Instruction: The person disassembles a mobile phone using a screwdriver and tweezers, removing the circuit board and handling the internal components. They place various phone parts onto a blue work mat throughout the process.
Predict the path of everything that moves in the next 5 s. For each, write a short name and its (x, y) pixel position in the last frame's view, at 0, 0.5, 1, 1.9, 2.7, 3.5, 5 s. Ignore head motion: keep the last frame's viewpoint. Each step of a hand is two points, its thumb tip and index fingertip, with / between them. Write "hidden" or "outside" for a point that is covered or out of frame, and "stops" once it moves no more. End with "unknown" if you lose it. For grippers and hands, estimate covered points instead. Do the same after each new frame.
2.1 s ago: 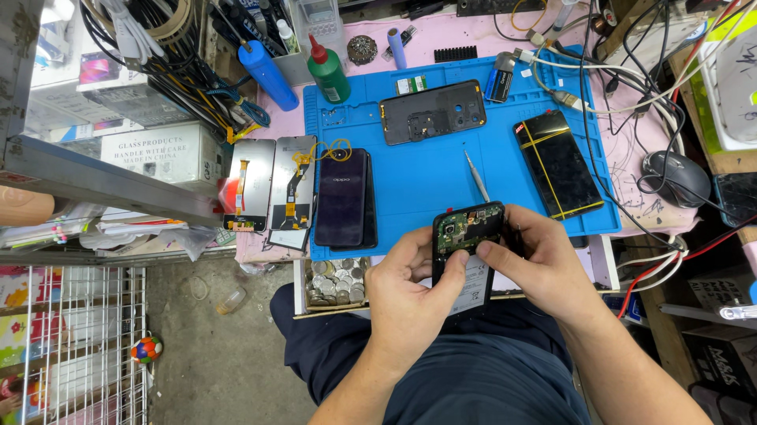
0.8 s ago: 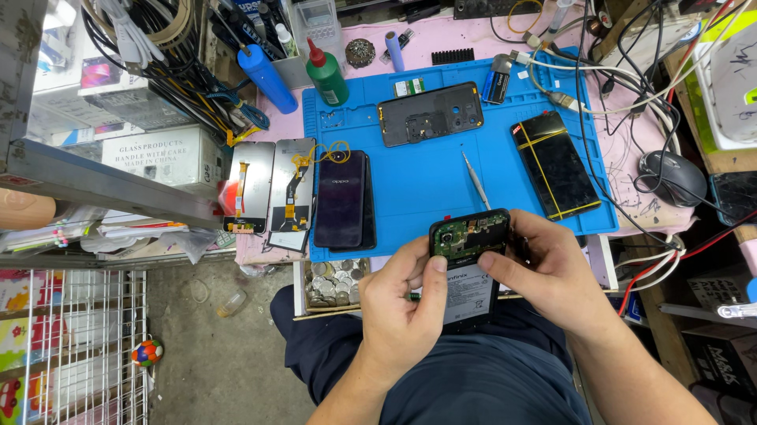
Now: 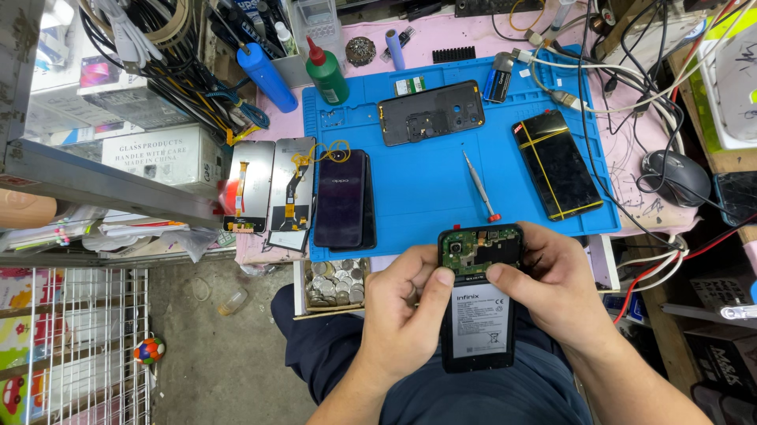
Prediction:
opened black Infinix phone: (479, 296) (479, 293) (443, 231) (437, 241) (441, 249) stops
black tweezers: hidden hidden hidden (509, 257) (512, 257) (496, 253) (494, 254)
left hand: (448, 269)/(456, 262) (445, 248)/(455, 250) (446, 244)/(429, 199) (429, 232)/(424, 188) (446, 245)/(434, 190) (449, 246)/(438, 203) (449, 243)/(436, 202)
right hand: (491, 270)/(481, 245) (491, 263)/(478, 241) (469, 255)/(482, 214) (465, 256)/(460, 249) (472, 266)/(477, 269) (466, 262)/(473, 262) (466, 258)/(471, 259)

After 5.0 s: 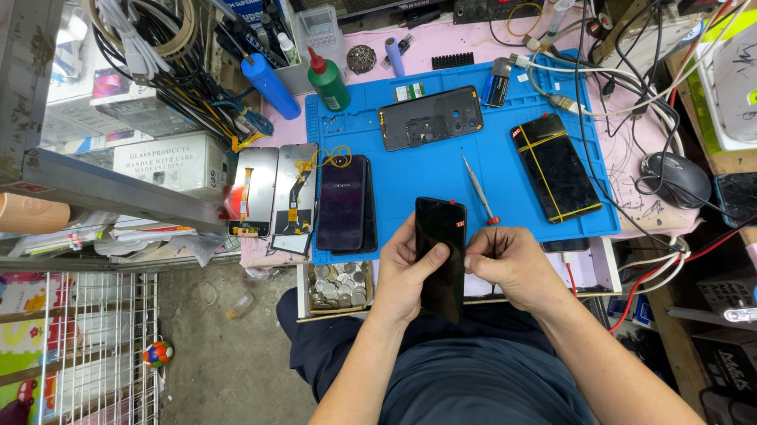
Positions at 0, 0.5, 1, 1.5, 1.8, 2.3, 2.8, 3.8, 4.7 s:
opened black Infinix phone: (441, 257) (443, 255) (443, 255) (443, 258) (442, 257) (443, 257) (435, 253) (422, 271) (434, 238)
black tweezers: (494, 256) (495, 254) (495, 254) (494, 256) (493, 256) (493, 256) (504, 258) (493, 297) (488, 226)
left hand: (448, 246)/(436, 205) (451, 243)/(439, 202) (451, 243)/(441, 203) (449, 245)/(438, 205) (449, 245)/(438, 205) (450, 246)/(438, 204) (440, 248)/(423, 205) (434, 280)/(431, 259) (436, 203)/(436, 202)
right hand: (466, 261)/(472, 262) (468, 258)/(473, 257) (469, 258)/(474, 258) (466, 260)/(473, 259) (467, 260)/(472, 260) (467, 259)/(474, 259) (466, 266)/(463, 260) (446, 298)/(458, 289) (455, 233)/(460, 228)

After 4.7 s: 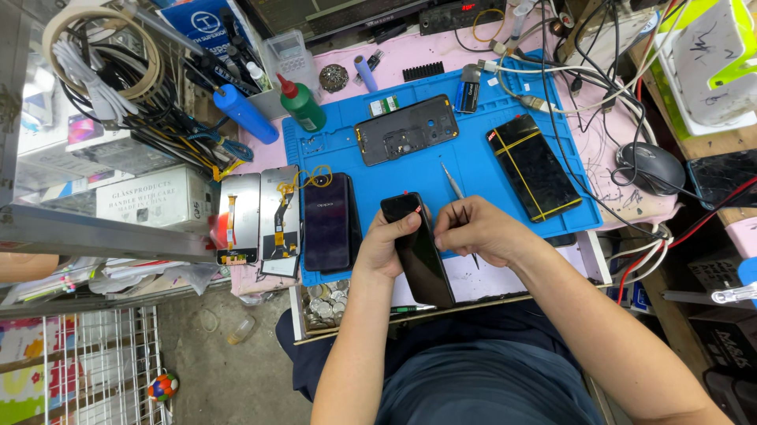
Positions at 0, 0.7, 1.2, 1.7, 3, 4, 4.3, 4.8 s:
black tweezers: (470, 234) (469, 236) (467, 241) (467, 245) (462, 240) (454, 236) (463, 237) (463, 236)
left hand: (415, 216)/(416, 214) (421, 211)/(421, 205) (420, 211)/(422, 202) (419, 215)/(421, 205) (424, 214)/(425, 206) (412, 211)/(411, 201) (419, 210)/(418, 207) (426, 212)/(426, 202)

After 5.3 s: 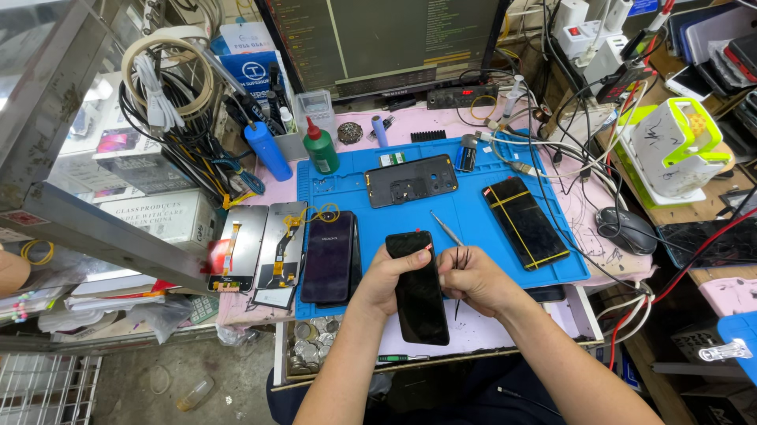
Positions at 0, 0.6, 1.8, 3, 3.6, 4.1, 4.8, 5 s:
opened black Infinix phone: (418, 287) (419, 286) (443, 318) (444, 325) (445, 335) (448, 343) (452, 343) (455, 345)
black tweezers: (459, 281) (470, 309) hidden (493, 255) stops
left hand: (427, 252)/(426, 247) (415, 259)/(422, 250) (428, 315)/(433, 290) (430, 330)/(426, 296) (432, 336)/(430, 295) (433, 340)/(434, 305) (437, 347)/(436, 308) (439, 350)/(438, 309)
right hand: (440, 279)/(446, 275) (432, 308)/(443, 301) (453, 315)/(446, 292) (453, 319)/(452, 302) (453, 323)/(449, 312) (458, 328)/(461, 323) (466, 316)/(464, 273) (471, 318)/(467, 276)

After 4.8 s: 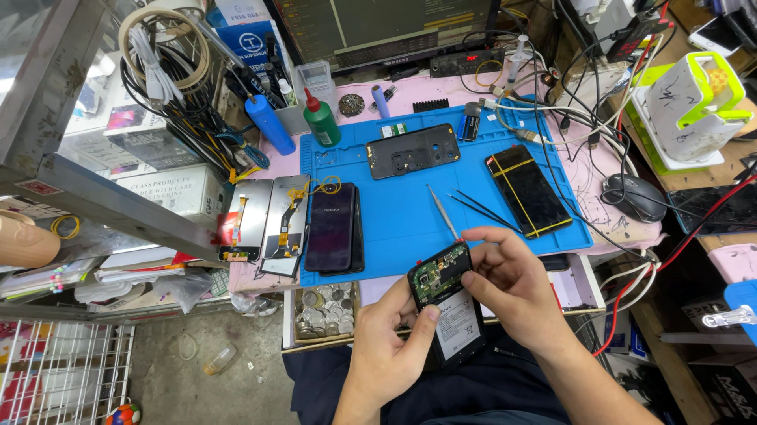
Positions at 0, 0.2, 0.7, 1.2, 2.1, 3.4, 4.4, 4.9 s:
opened black Infinix phone: (450, 303) (453, 305) (453, 306) (452, 310) (456, 323) (449, 324) stops
left hand: (434, 307)/(434, 270) (436, 309)/(435, 270) (438, 313)/(436, 273) (437, 315)/(438, 278) (440, 338)/(435, 289) (430, 326)/(434, 293) (431, 332)/(427, 290) (430, 334)/(430, 293)
right hand: (464, 277)/(463, 236) (469, 279)/(465, 238) (465, 281)/(465, 234) (467, 291)/(464, 241) (470, 303)/(470, 237) (469, 302)/(459, 252) (465, 307)/(466, 255) (465, 309)/(462, 252)

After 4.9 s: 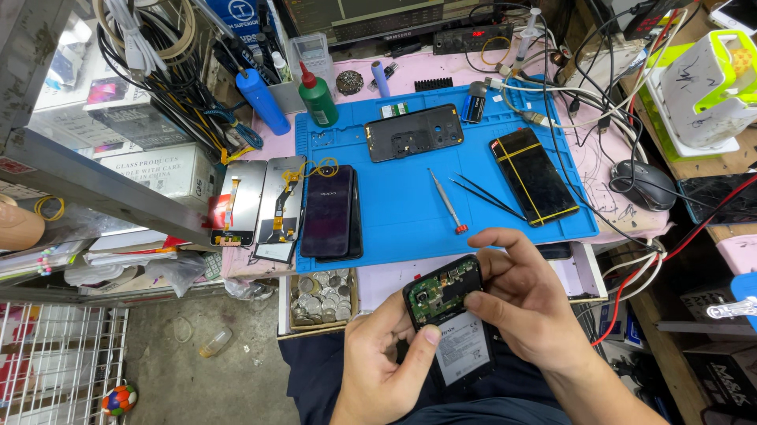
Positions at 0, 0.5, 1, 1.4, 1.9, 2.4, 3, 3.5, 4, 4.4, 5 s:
opened black Infinix phone: (453, 321) (451, 316) (455, 316) (456, 317) (456, 316) (460, 317) (452, 323) (444, 317) (438, 287) (441, 279) (449, 273)
left hand: (433, 326)/(434, 283) (430, 317)/(434, 280) (438, 323)/(437, 285) (439, 326)/(435, 282) (438, 325)/(437, 281) (444, 328)/(438, 280) (430, 320)/(436, 285) (428, 308)/(429, 290) (424, 305)/(400, 265) (422, 341)/(380, 300) (433, 348)/(374, 288)
right hand: (470, 300)/(468, 240) (476, 296)/(473, 236) (470, 300)/(469, 239) (469, 300)/(470, 239) (465, 296)/(469, 242) (471, 301)/(474, 246) (475, 300)/(469, 254) (468, 302)/(473, 249) (435, 333)/(451, 261) (433, 325)/(449, 254) (442, 322)/(459, 248)

